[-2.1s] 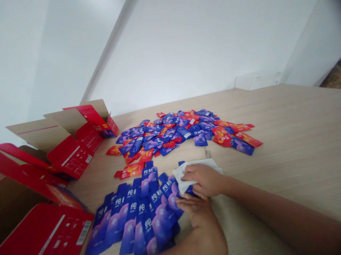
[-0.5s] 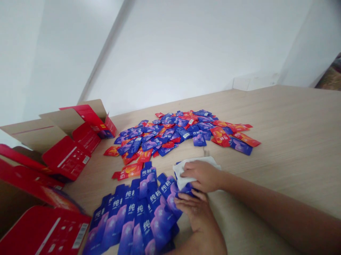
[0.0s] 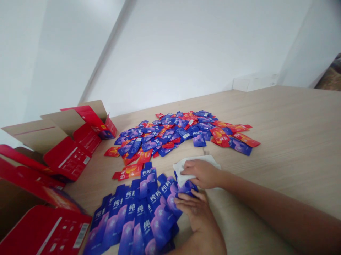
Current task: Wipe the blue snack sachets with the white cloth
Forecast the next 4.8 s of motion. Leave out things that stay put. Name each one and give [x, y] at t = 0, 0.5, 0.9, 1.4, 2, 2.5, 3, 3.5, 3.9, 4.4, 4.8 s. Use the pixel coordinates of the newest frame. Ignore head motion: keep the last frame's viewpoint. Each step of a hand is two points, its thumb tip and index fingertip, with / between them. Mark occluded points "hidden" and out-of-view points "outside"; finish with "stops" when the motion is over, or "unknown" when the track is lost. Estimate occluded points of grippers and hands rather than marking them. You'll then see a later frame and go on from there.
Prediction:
white cloth: [196, 170] [196, 169] [194, 170] [193, 172] [193, 171] [191, 174] [192, 173] [190, 175] [191, 173] [189, 176] [192, 175]
right hand: [191, 182]/[182, 177] [190, 177]/[183, 173] [189, 180]/[180, 175] [188, 182]/[179, 176] [186, 181]/[177, 174] [186, 184]/[176, 178] [186, 185]/[177, 178] [186, 187]/[177, 182] [185, 184]/[176, 178] [185, 189]/[176, 182] [187, 185]/[181, 183]

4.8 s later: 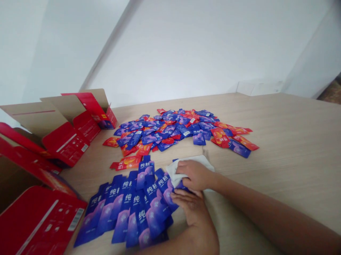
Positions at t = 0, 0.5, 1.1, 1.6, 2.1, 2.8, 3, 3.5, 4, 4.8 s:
right hand: [183, 180]/[178, 178] [185, 177]/[181, 176] [186, 175]/[180, 172] [186, 176]/[178, 172] [186, 178]/[177, 172] [184, 177]/[177, 170] [184, 177]/[178, 170] [185, 179]/[181, 176] stops

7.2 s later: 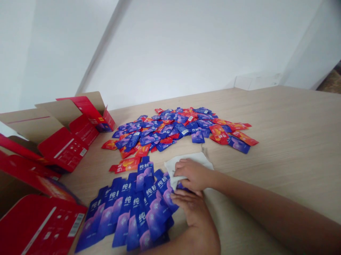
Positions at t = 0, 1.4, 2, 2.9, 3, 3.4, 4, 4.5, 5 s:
white cloth: [188, 170] [192, 165] [194, 164] [193, 163] [189, 170] [192, 164] [188, 169] [188, 168] [190, 166]
right hand: [182, 184]/[179, 181] [183, 176]/[179, 173] [184, 176]/[180, 172] [184, 176]/[179, 172] [184, 182]/[178, 178] [184, 175]/[179, 171] [184, 183]/[177, 180] [183, 182]/[177, 179] [182, 178]/[178, 174]

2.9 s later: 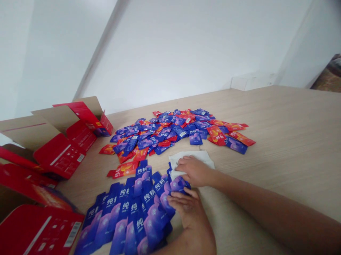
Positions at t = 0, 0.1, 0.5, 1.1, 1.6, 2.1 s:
white cloth: [191, 166] [188, 172] [191, 166] [186, 172] [186, 171] [189, 168]
right hand: [183, 179]/[178, 175] [182, 185]/[176, 181] [183, 178]/[178, 174] [182, 186]/[176, 183] [182, 186]/[176, 182] [181, 181]/[176, 177]

